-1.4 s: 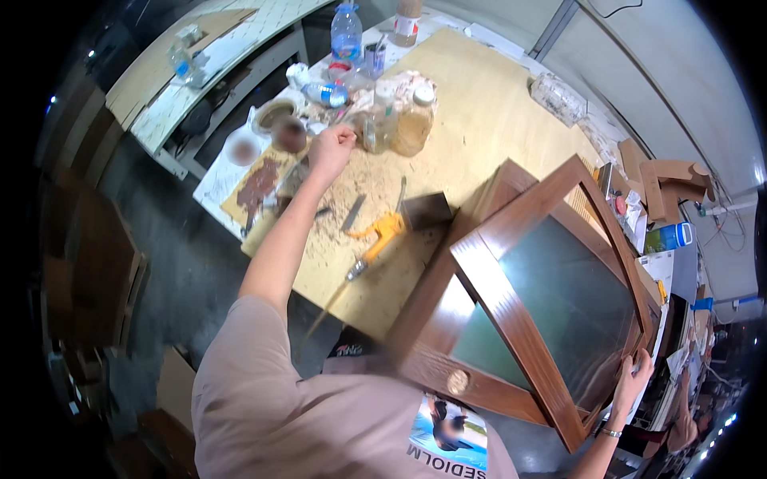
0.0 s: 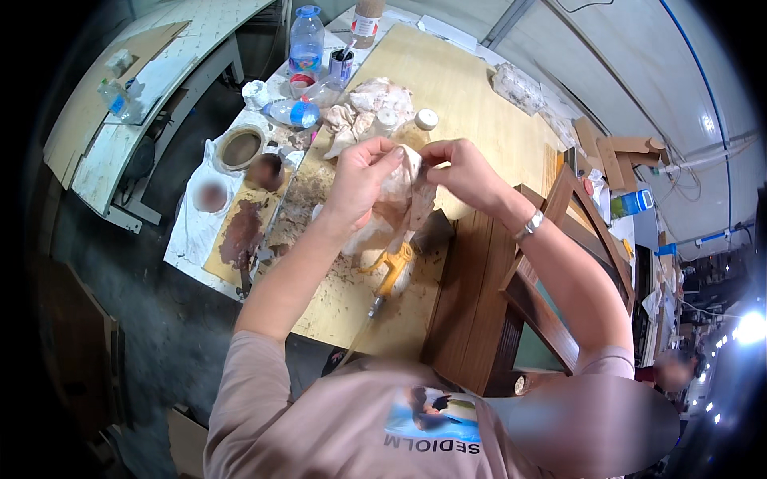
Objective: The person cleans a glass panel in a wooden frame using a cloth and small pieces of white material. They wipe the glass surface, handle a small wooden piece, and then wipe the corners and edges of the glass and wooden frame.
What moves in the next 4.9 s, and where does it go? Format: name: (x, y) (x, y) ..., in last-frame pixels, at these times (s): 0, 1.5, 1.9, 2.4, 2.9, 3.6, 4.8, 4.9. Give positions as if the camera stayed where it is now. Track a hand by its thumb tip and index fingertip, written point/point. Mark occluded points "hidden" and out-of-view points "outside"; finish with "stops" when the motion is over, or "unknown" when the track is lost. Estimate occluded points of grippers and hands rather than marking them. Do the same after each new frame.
stained white cloth: (395, 198) (398, 210) (402, 207) (403, 208) (401, 212) (397, 218) (598, 306) (598, 284)
white-capped bottle of yellowish liquid: (416, 134) (409, 140) (474, 144) (492, 150) (484, 158) (426, 146) (485, 169) (485, 169)
wooden frame with glass panel: (573, 269) (573, 269) (573, 269) (573, 269) (573, 269) (573, 269) (559, 287) (563, 293)
left hand: (398, 154)/(404, 152) (379, 192)/(388, 185) (388, 181)/(396, 177) (388, 181)/(398, 177) (384, 184)/(395, 180) (378, 197)/(393, 193) (575, 360)/(587, 362) (568, 326)/(579, 328)
right hand: (426, 165)/(414, 159) (402, 136)/(409, 124) (440, 167)/(434, 161) (442, 168)/(446, 166) (436, 176)/(441, 174) (417, 145)/(431, 141) (597, 373)/(608, 364) (597, 372)/(608, 362)

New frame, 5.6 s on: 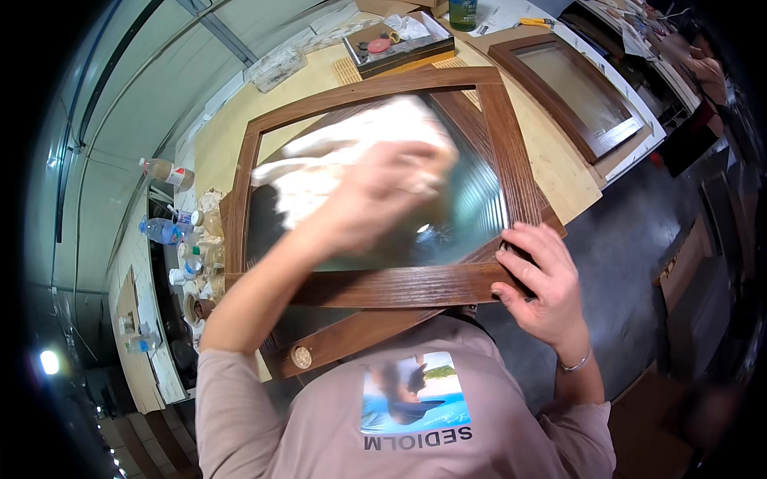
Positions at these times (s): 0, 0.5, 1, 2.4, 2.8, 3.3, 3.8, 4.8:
stained white cloth: (348, 158) (333, 129) (333, 133) (380, 145) (296, 134) (288, 236) (338, 191) (391, 251)
wooden frame with glass panel: (378, 186) (373, 189) (375, 195) (380, 206) (381, 202) (377, 213) (377, 218) (353, 233)
left hand: (427, 194)/(439, 170) (393, 138)/(407, 127) (382, 141)/(403, 135) (458, 167)/(484, 164) (334, 143)/(348, 140) (322, 284)/(348, 264) (421, 214)/(441, 195) (366, 231)/(375, 201)
right hand: (498, 283)/(503, 255) (506, 277)/(499, 259) (502, 286)/(494, 266) (503, 300)/(495, 287) (494, 323)/(497, 295) (497, 324)/(485, 307) (498, 322)/(489, 310) (449, 368)/(447, 338)

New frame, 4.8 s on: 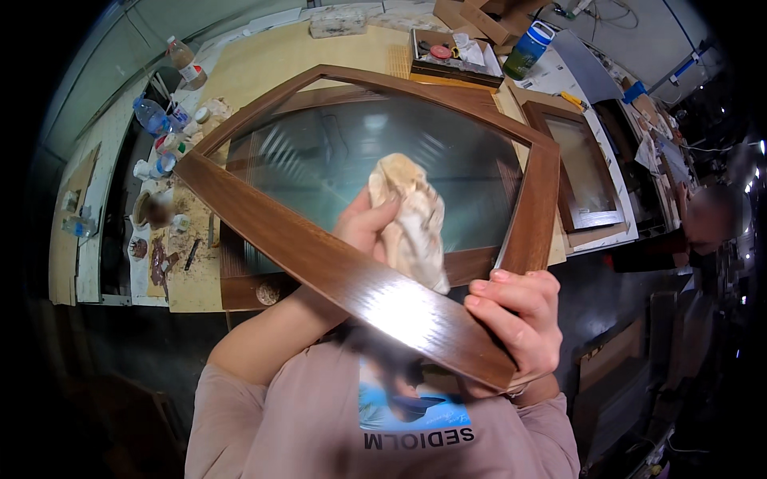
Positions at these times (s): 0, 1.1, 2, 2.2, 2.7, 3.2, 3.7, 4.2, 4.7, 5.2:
stained white cloth: (407, 222) (499, 209) (506, 211) (430, 242) (345, 211) (355, 198) (391, 239) (200, 161) (233, 177) (208, 224)
wooden frame with glass panel: (378, 192) (387, 189) (397, 185) (390, 187) (376, 187) (370, 185) (372, 180) (376, 181) (382, 182) (364, 186)
left hand: (396, 194)/(411, 174) (514, 212)/(522, 188) (520, 206)/(524, 179) (420, 248)/(424, 216) (293, 187)/(333, 182) (334, 178)/(332, 149) (344, 261)/(356, 226) (193, 195)/(208, 156) (237, 198)/(267, 188) (187, 195)/(200, 174)
right hand: (457, 331)/(471, 299) (438, 353)/(458, 306) (440, 356)/(467, 303) (456, 321)/(473, 301) (466, 332)/(473, 298) (472, 341)/(483, 297) (478, 324)/(485, 299) (482, 313)/(480, 293) stops

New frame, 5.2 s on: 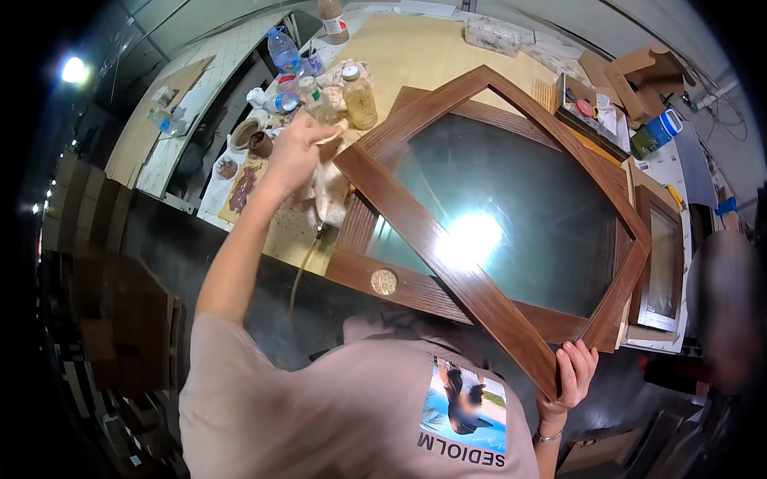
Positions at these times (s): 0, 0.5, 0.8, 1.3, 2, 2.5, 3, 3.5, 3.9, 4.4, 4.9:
stained white cloth: (328, 180) (311, 216) (308, 236) (315, 223) (427, 241) (517, 241) (508, 242) (474, 240) (460, 245) stops
wooden frame with glass panel: (497, 213) (498, 215) (506, 218) (504, 217) (495, 198) stops
small white scraper with brown tip: (260, 193) (260, 193) (260, 193) (260, 193) (260, 193) (259, 195) (344, 177) (339, 199) (344, 205) (379, 170) (381, 183)
left hand: (317, 142)/(339, 129) (318, 182)/(323, 184) (308, 204)/(317, 206) (308, 198)/(317, 181) (361, 207)/(374, 180) (260, 202)/(257, 193) (324, 187)/(323, 162) (323, 214)/(335, 197) (327, 214)/(341, 199) (357, 181)/(370, 167) (359, 191)/(373, 177)
right hand: (545, 365)/(561, 349) (596, 362)/(604, 331) (615, 350)/(616, 331) (628, 298)/(635, 277) (521, 282)/(508, 268) (517, 264)/(531, 251) (510, 263)/(526, 256) (465, 271)/(498, 248) (448, 281)/(473, 274) (449, 281)/(471, 277) (453, 276)/(475, 278)

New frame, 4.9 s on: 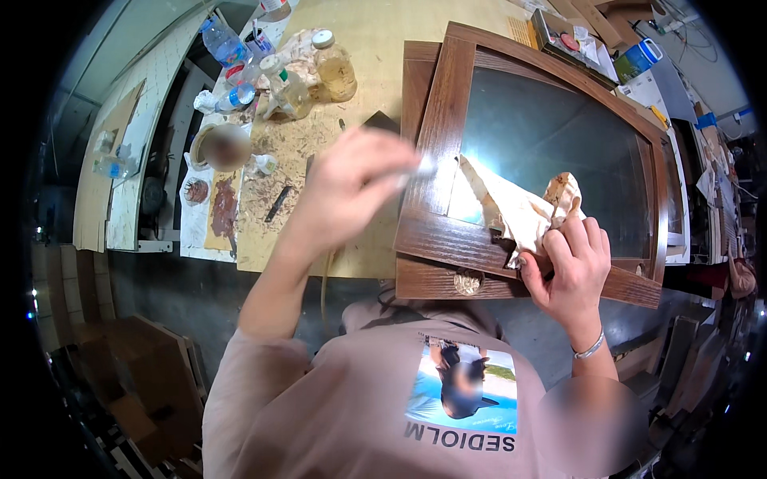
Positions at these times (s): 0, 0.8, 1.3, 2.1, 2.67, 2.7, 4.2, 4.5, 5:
stained white cloth: (527, 213) (524, 214) (524, 211) (513, 201) (439, 149) (441, 127) (547, 254) (544, 253) (540, 249)
small white scraper with brown tip: (419, 165) (367, 253) (429, 93) hidden hidden hidden (259, 220) stops
thin gray metal blade: (307, 173) (307, 173) (307, 173) (307, 173) hidden hidden (310, 160) (309, 163) (403, 153)
left hand: (397, 182)/(414, 161) (348, 270)/(368, 250) (421, 100)/(431, 89) (310, 200)/(292, 155) (452, 142)/(463, 121) (454, 122)/(464, 101) (311, 174)/(305, 166) (304, 172)/(302, 165) (389, 164)/(402, 149)
right hand: (524, 253)/(550, 250) (529, 250)/(552, 250) (524, 249)/(552, 248) (532, 222)/(536, 218) (496, 255)/(518, 233) (496, 255)/(518, 232) (579, 236)/(578, 222) (574, 242)/(572, 229) (571, 241)/(567, 223)

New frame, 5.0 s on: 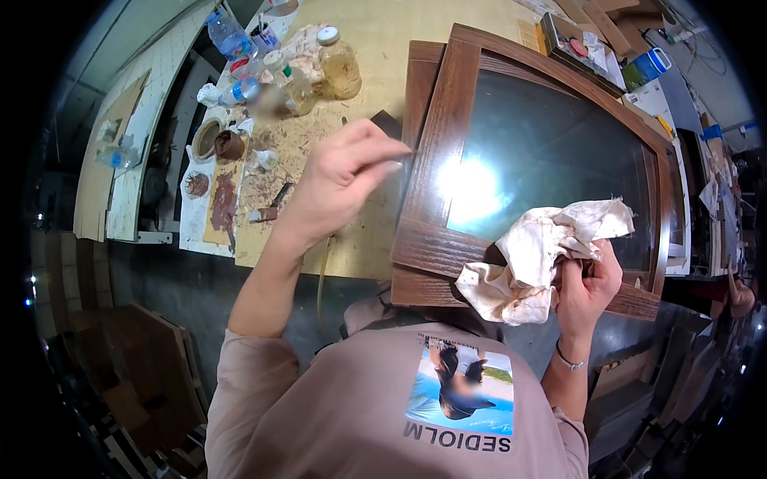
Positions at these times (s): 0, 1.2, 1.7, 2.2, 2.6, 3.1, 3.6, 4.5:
stained white cloth: (539, 257) (530, 257) (471, 271) (470, 45) (472, 44) (445, 42) (449, 36) (413, 29)
wooden frame with glass panel: (545, 162) (545, 162) (545, 162) (549, 174) stops
thin gray metal blade: (404, 154) (322, 138) (325, 159) stops
left hand: (389, 165)/(403, 150) (315, 145)/(315, 138) (468, 230)/(515, 196) (475, 30)/(486, 16) (460, 40)/(487, 38) (458, 40)/(455, 36) (470, 43)/(461, 39) (431, 31)/(427, 29)
right hand: (572, 251)/(568, 232) (565, 255)/(565, 234) (531, 257)/(541, 219) (533, 261)/(543, 258) (530, 268)/(537, 256) (526, 270)/(534, 262) stops

